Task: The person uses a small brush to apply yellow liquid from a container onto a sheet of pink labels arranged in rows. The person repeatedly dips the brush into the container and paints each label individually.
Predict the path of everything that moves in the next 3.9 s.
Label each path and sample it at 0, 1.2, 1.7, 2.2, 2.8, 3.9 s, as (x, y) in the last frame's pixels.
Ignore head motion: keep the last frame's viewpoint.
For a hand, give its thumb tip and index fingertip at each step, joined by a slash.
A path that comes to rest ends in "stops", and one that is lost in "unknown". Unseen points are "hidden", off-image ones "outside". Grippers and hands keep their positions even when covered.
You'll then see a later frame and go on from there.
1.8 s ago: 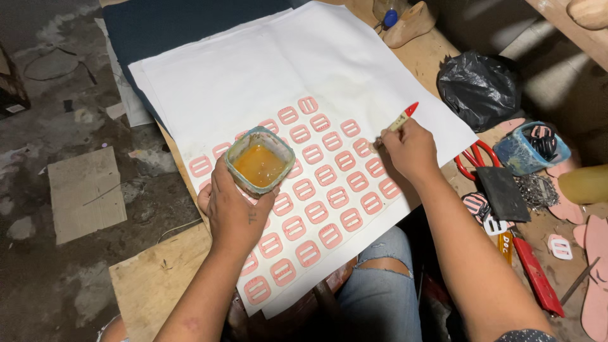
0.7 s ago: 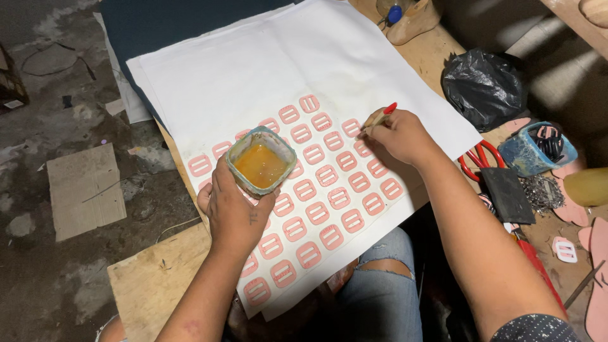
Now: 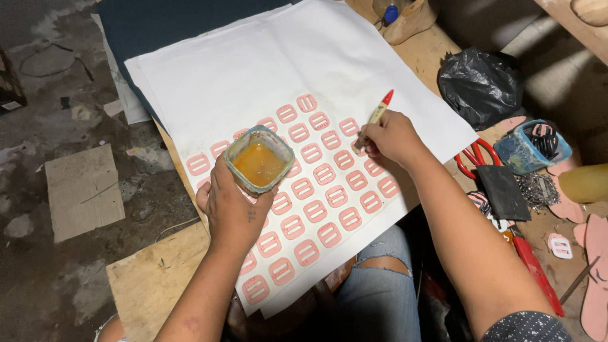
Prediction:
small square container of yellow liquid: (258, 160) (261, 162) (263, 162) (261, 161) (267, 167) (232, 140)
small paintbrush with red-tipped handle: (375, 118) (386, 117) (363, 105) (374, 113) (328, 138) (359, 102)
left hand: (275, 191)/(226, 150) (275, 195)/(228, 154) (277, 195)/(229, 154) (274, 194)/(227, 152) (275, 198)/(228, 157) (251, 170)/(208, 142)
right hand: (365, 128)/(366, 137) (372, 123)/(373, 136) (357, 114)/(355, 113) (365, 122)/(362, 123) (326, 144)/(318, 137) (352, 112)/(363, 115)

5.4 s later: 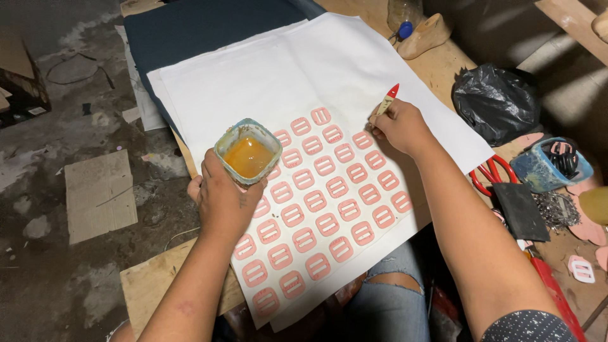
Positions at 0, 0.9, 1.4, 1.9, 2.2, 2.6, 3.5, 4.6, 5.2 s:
small square container of yellow liquid: (248, 152) (247, 152) (246, 152) (248, 152) (248, 152) (248, 152) (278, 175) (232, 152) (234, 153)
small paintbrush with red-tipped handle: (383, 107) (384, 117) (389, 119) (376, 129) (397, 129) (382, 128) (365, 164) (364, 121) (362, 129)
left hand: (264, 182)/(220, 153) (263, 182)/(219, 152) (264, 182)/(222, 154) (264, 182)/(220, 152) (264, 182)/(222, 153) (263, 183)/(221, 152) (290, 207)/(239, 166) (252, 181)/(206, 157) (253, 182)/(207, 159)
right hand: (373, 119)/(372, 121) (374, 130)/(372, 132) (376, 129)/(384, 136) (366, 135)/(381, 142) (380, 136)/(386, 139) (370, 134)/(369, 131) (342, 181)/(335, 167) (356, 126)/(362, 129) (358, 134)/(359, 137)

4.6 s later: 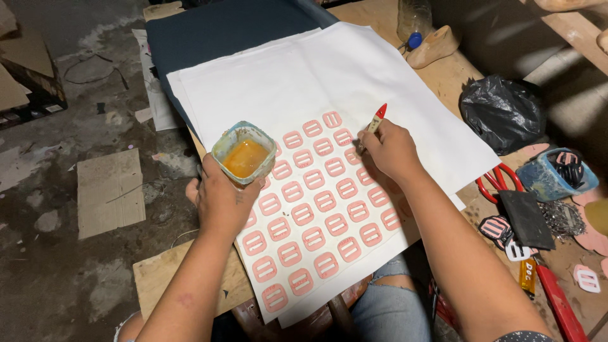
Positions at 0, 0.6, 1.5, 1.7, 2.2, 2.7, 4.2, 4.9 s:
small paintbrush with red-tipped handle: (372, 127) (371, 135) (354, 143) (367, 155) (369, 127) (369, 145) (369, 141) (373, 134)
right hand: (365, 132)/(370, 135) (366, 140)/(367, 142) (348, 152)/(343, 151) (362, 163)/(356, 162) (361, 135)/(367, 136) (356, 147)/(364, 156) (362, 147)/(363, 143) (360, 136)/(367, 139)

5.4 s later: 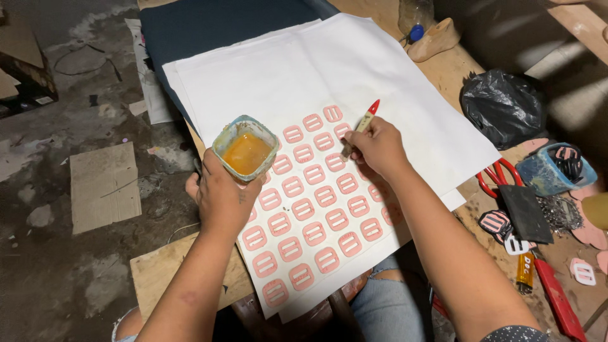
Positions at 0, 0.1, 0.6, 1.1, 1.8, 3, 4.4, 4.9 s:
small square container of yellow liquid: (244, 149) (243, 148) (282, 176) (237, 138) (231, 132) stops
small paintbrush with red-tipped handle: (362, 126) (375, 124) (344, 176) (378, 144) (347, 127) (346, 161) (374, 141) (367, 132)
left hand: (262, 177)/(215, 150) (263, 179)/(216, 153) (289, 206)/(245, 164) (260, 169)/(205, 136) (250, 160)/(206, 139) stops
right hand: (353, 131)/(361, 133) (359, 130)/(366, 133) (331, 183)/(328, 170) (364, 148)/(364, 155) (337, 134)/(343, 138) (342, 169)/(337, 167) (361, 142)/(358, 145) (353, 136)/(358, 144)

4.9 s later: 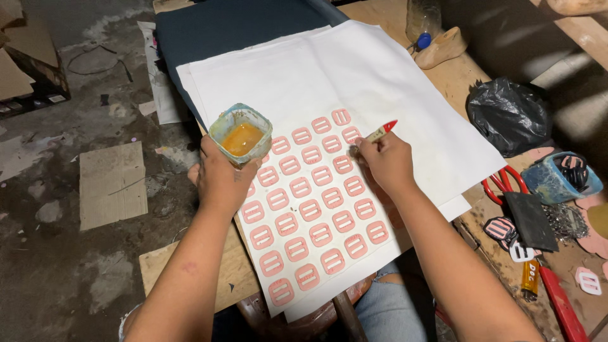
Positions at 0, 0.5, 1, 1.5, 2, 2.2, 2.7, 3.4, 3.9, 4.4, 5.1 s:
small square container of yellow liquid: (240, 134) (241, 134) (240, 134) (240, 135) (240, 134) (240, 135) (241, 134) (241, 135) (240, 134) (230, 134) (309, 222)
small paintbrush with red-tipped handle: (373, 137) (366, 156) (363, 160) (358, 150) (353, 134) (372, 146) (352, 155) (359, 161) (383, 151) (379, 158) (408, 225)
left hand: (256, 164)/(217, 140) (257, 164)/(217, 139) (256, 164)/(216, 138) (257, 165)/(217, 140) (256, 166)/(216, 141) (257, 164)/(217, 141) (257, 165)/(216, 138) (257, 165)/(217, 141) (256, 165)/(216, 140) (255, 159)/(201, 135) (319, 253)/(255, 197)
right hand: (360, 140)/(364, 149) (350, 155)/(358, 174) (346, 158)/(358, 176) (344, 153)/(356, 168) (338, 140)/(359, 151) (356, 151)/(372, 163) (340, 158)/(348, 168) (344, 164)/(348, 164) (368, 150)/(369, 153) (363, 158)/(366, 165) (399, 218)/(391, 218)

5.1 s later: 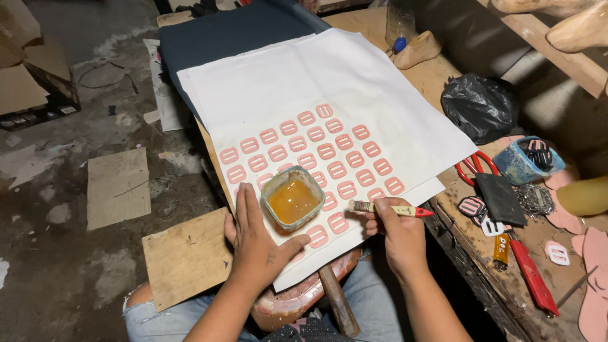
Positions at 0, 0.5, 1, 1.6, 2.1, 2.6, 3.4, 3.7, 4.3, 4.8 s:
small square container of yellow liquid: (293, 199) (293, 199) (293, 199) (293, 199) (293, 199) (293, 199) (293, 199) (293, 200) (296, 213) (252, 220)
small paintbrush with red-tipped handle: (390, 209) (398, 218) (402, 221) (382, 169) (369, 163) (365, 144) (404, 186) (426, 195) (345, 231) (317, 146)
left hand: (307, 235)/(246, 181) outside/(376, 339) outside (288, 339)/(289, 313) (272, 334)/(273, 309) (263, 293)/(253, 266) (303, 241)/(255, 184) (307, 238)/(258, 185) (304, 246)/(264, 198) (274, 252)/(214, 219)
right hand: (381, 203)/(376, 204) (387, 213)/(384, 213) (389, 216)/(388, 213) (372, 168)/(373, 165) (362, 166)/(362, 170) (357, 146)/(364, 155) (393, 187)/(395, 190) (412, 195)/(412, 196) (342, 238)/(343, 229) (314, 152)/(314, 149)

